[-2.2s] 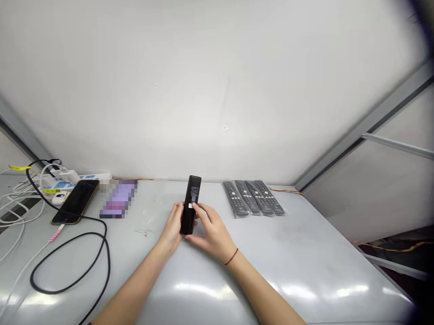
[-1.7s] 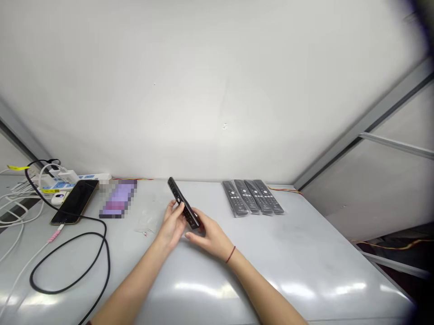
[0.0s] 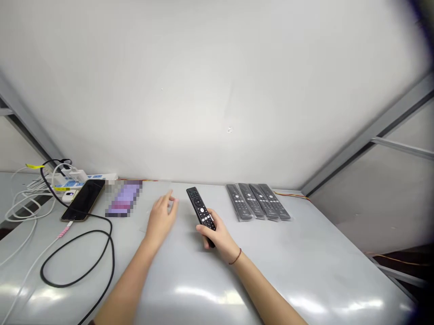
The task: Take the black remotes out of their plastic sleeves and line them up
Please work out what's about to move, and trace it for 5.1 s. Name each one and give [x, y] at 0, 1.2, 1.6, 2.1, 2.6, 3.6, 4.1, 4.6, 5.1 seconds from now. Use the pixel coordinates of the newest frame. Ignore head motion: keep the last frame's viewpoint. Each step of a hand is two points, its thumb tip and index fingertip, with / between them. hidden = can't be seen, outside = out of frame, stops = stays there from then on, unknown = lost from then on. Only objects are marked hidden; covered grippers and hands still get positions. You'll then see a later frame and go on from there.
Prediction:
black remote control: [202, 216] [197, 232] [196, 226] [196, 218] [181, 227] [186, 216] [183, 215] [189, 205] [184, 209]
clear plastic sleeve: [157, 206] [164, 201] [167, 204] [176, 201] [176, 199] [184, 208] [184, 213] [191, 216] [187, 221]
left hand: [179, 204]/[176, 195] [171, 202]/[159, 193] [173, 201]/[162, 192] [185, 206]/[169, 199] [176, 206]/[185, 205] [186, 211]/[191, 214] [177, 204]/[193, 208] [189, 211]/[191, 208] [181, 207]/[193, 209]
right hand: [197, 226]/[200, 215] [208, 251]/[193, 231] [204, 242]/[194, 223] [201, 234]/[196, 214] [192, 258]/[188, 215] [193, 238]/[190, 215] [189, 245]/[185, 230] [196, 233]/[191, 217] [194, 237]/[186, 230]

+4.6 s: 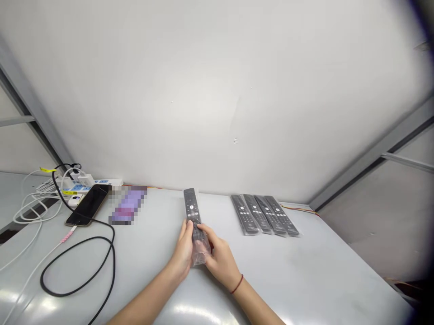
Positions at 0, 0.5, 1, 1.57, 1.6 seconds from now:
black remote control: [193, 215] [188, 218] [180, 209] [191, 211] [192, 213]
clear plastic sleeve: [195, 227] [191, 232] [184, 222] [193, 212] [194, 213]
left hand: [193, 221]/[195, 218] [185, 216]/[197, 219] [182, 210]/[184, 207] [192, 211]/[196, 211] [192, 212]/[197, 212]
right hand: [201, 245]/[196, 227] [197, 249]/[190, 241] [201, 249]/[190, 245] [197, 243]/[192, 249] [197, 243]/[192, 248]

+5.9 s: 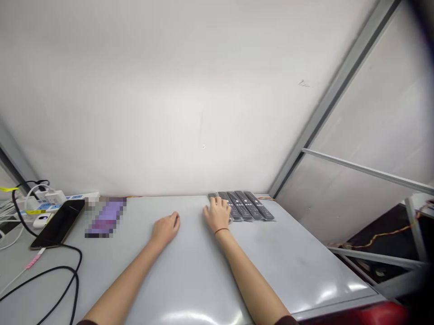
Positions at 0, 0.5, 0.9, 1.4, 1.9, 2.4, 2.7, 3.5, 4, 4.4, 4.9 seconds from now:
black remote control: [216, 203] [198, 213] [172, 213] [163, 218] [178, 218] [181, 216] [181, 216] [179, 214] [181, 212] [181, 213] [171, 206]
clear plastic sleeve: [216, 204] [198, 214] [174, 222] [160, 209] [128, 204] [139, 226] [143, 221] [138, 219] stops
left hand: [178, 219]/[179, 219] [183, 221]/[186, 225] [166, 204]/[174, 206] [148, 197]/[158, 191] [121, 189]/[128, 188] [153, 212]/[151, 206] [155, 207]/[153, 201] [173, 207]/[179, 212] [176, 210]/[183, 210] [181, 215]/[184, 215] [174, 209]/[176, 210]
right hand: [208, 207]/[210, 205] [197, 220]/[201, 215] [172, 236]/[178, 219] [164, 247]/[163, 240] [180, 232]/[185, 235] [182, 227]/[187, 230] [181, 227]/[187, 230] [186, 215]/[175, 227] [182, 219]/[184, 221] [183, 216]/[181, 224] [180, 222]/[179, 226]

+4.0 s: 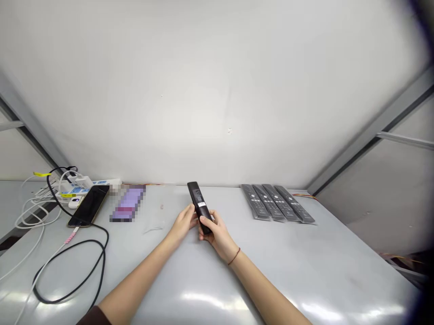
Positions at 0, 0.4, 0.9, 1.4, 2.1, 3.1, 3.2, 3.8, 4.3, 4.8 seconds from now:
black remote control: [200, 207] [200, 208] [189, 199] [188, 209] [184, 192] [176, 195] stops
black battery cover: [206, 225] [204, 225] [204, 231] [206, 224] [206, 220] [185, 219] [182, 221] [169, 221] stops
left hand: [195, 204]/[202, 204] [200, 210]/[203, 209] [193, 203]/[195, 203] [188, 210]/[188, 209] [184, 216]/[184, 217] [168, 206]/[171, 198] [166, 206]/[171, 198] [166, 208]/[170, 198] [169, 207]/[171, 198] [168, 202]/[170, 195]
right hand: [202, 216]/[204, 216] [203, 212]/[201, 220] [199, 217]/[198, 221] [204, 219]/[206, 217] [206, 219]/[206, 211] [187, 240]/[183, 221] [188, 239]/[181, 223] [176, 246]/[173, 226] [174, 249]/[170, 229] [249, 206]/[257, 201]

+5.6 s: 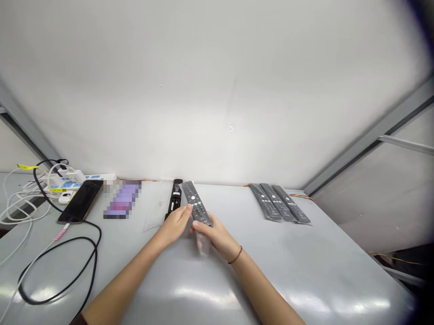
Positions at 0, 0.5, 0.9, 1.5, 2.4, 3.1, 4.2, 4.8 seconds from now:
black remote control: [197, 204] [184, 221] [185, 219] [197, 216] [197, 217] [195, 213] [197, 207] [193, 201]
clear plastic sleeve: [198, 215] [181, 204] [173, 197] [150, 206] [155, 210] [158, 204] stops
black battery cover: hidden hidden hidden hidden hidden hidden [201, 226] [214, 223]
left hand: [192, 205]/[198, 213] [172, 190]/[177, 185] [165, 187]/[172, 187] [152, 192]/[151, 185] [160, 199]/[161, 194] [188, 204]/[191, 209] [197, 213]/[201, 214] [195, 210]/[196, 206]
right hand: [195, 221]/[193, 217] [180, 242]/[183, 238] [182, 243]/[185, 232] [197, 226]/[200, 225] [196, 225]/[198, 224] [202, 209]/[193, 221] [197, 215]/[196, 218] [205, 216]/[207, 215]

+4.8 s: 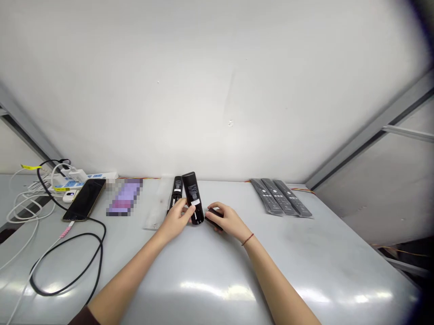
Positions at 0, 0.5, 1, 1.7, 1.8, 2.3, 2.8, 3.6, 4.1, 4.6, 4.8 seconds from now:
black remote control: [193, 198] [200, 220] [197, 207] [188, 193] stops
black battery cover: [215, 218] [218, 217] [218, 215] [205, 219] [204, 220] [201, 220] [190, 221] [185, 220] hidden hidden hidden
black remote in plastic sleeve: [267, 197] [267, 197] [267, 197] [267, 197] [267, 197] [267, 197] [267, 197] [267, 197] [264, 195] [240, 194] [215, 198]
left hand: [196, 206]/[197, 203] [199, 220]/[201, 213] [197, 226]/[197, 227] [189, 209]/[188, 209] [189, 209]/[188, 209] [174, 212]/[177, 208] [168, 227]/[177, 218] [171, 227]/[178, 217] [193, 217]/[195, 219] [198, 221]/[200, 224] [199, 212]/[203, 207]
right hand: [206, 213]/[208, 211] [213, 209]/[214, 206] [214, 210]/[215, 204] [203, 220]/[200, 214] [202, 220]/[199, 213] [203, 231]/[196, 212] [196, 231]/[187, 219] [202, 217]/[199, 205] [261, 204]/[266, 200] [235, 196]/[237, 199] [213, 206]/[208, 207]

